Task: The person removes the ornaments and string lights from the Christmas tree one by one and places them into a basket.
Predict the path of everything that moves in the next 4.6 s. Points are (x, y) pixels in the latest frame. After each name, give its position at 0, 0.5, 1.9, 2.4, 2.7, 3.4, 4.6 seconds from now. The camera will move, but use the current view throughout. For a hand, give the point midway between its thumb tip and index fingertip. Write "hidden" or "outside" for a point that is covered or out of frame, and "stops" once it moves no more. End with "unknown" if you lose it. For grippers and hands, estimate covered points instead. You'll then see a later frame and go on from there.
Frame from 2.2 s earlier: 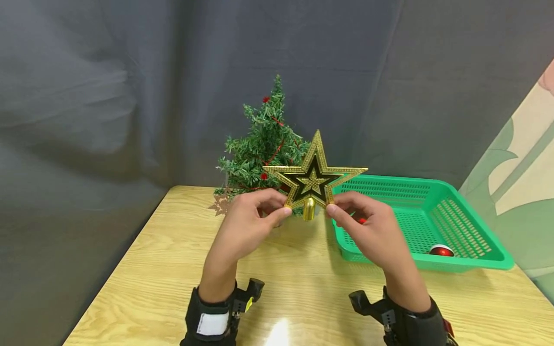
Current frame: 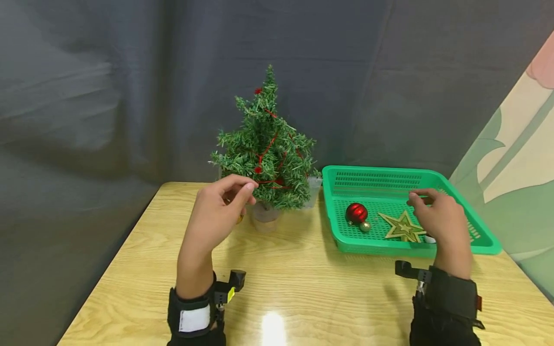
shiny copper-gold ball ornament: (240, 216) (240, 216) (249, 221) (275, 223) (268, 226) stops
left hand: (262, 187) (241, 185) (257, 201) (279, 205) (271, 207) stops
right hand: (416, 194) (347, 193) (313, 200) (316, 195) (306, 200) (274, 210) (277, 212)

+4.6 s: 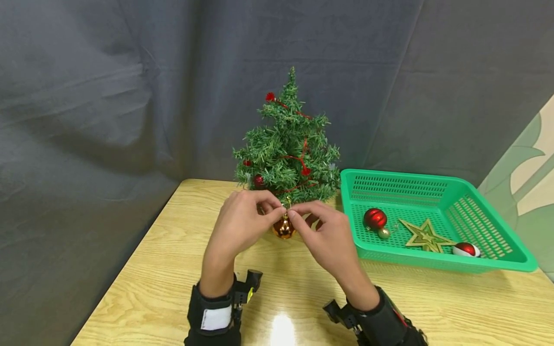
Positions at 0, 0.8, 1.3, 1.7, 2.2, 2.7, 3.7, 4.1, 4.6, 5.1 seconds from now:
shiny copper-gold ball ornament: (284, 227) (286, 226) (293, 218) (305, 210) (313, 207) (315, 206) (381, 196) (394, 204) (364, 232) (364, 232)
left hand: (289, 212) (294, 204) (297, 204) (308, 203) (316, 200) (318, 201) (310, 202) (299, 196) (289, 194) (252, 187)
right hand: (295, 214) (291, 220) (297, 219) (309, 210) (317, 206) (318, 206) (389, 195) (401, 203) (404, 198) (384, 193)

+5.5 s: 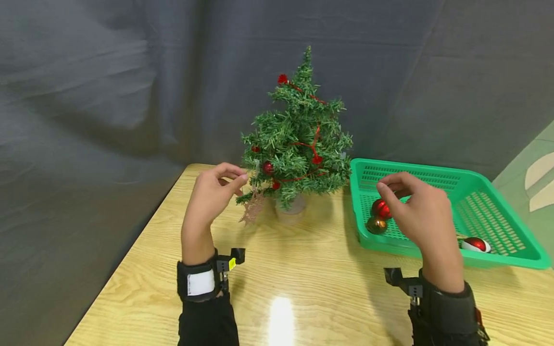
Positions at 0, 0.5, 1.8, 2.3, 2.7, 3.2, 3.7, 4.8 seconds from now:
pink glitter star ornament: (253, 208) (253, 208) (246, 213) (243, 211) (245, 211) (249, 213) (256, 215) (259, 219)
left hand: (252, 176) (260, 176) (257, 173) (253, 170) (254, 171) (257, 171) (261, 172) (265, 174)
right hand: (386, 186) (382, 187) (259, 177) (257, 174) (259, 175) (258, 178) (264, 183) (263, 214)

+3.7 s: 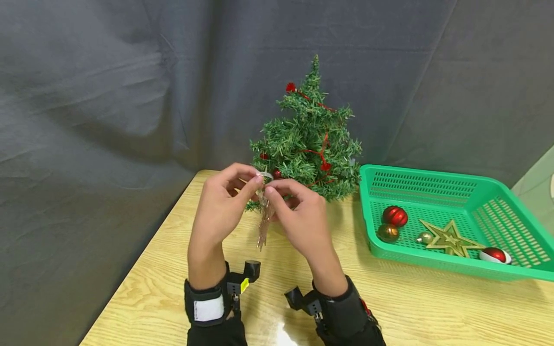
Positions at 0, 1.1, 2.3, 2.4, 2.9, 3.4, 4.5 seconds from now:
pink glitter star ornament: (264, 221) (265, 225) (298, 206) (299, 205) (304, 199) (314, 188) (415, 188)
left hand: (269, 178) (273, 181) (290, 192) (294, 196) (299, 198) (306, 197) (309, 196)
right hand: (272, 189) (271, 221) (318, 190) (321, 189) (325, 189) (340, 197) (440, 194)

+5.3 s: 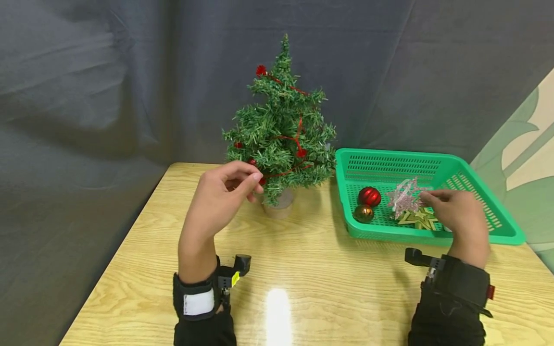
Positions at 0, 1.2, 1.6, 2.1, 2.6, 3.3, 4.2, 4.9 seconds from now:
pink glitter star ornament: (405, 199) (394, 217) stops
left hand: (268, 177) (259, 166) (261, 165) (259, 162) (257, 160) (253, 146) (257, 145) (250, 143)
right hand: (433, 195) (393, 170) (372, 169) (349, 174) (330, 178) (269, 144) (268, 129) (261, 127)

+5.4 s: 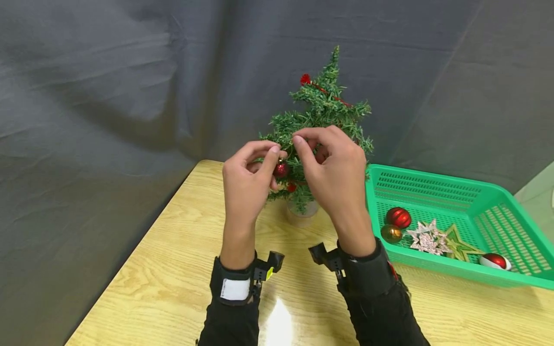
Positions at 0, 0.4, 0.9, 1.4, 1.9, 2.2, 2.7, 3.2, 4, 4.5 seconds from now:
small dark red ball ornament: (281, 169) (298, 179) (322, 191) (335, 187) (344, 188) (350, 191) (368, 185) (409, 180) (428, 207) hidden
left hand: (286, 148) (305, 158) (332, 172) (335, 175) (356, 187) (360, 189) (352, 184) (339, 179) (329, 176) (331, 176)
right hand: (303, 139) (315, 185) (328, 192) (342, 190) (350, 190) (355, 194) (375, 185) (418, 180) (433, 207) (429, 204)

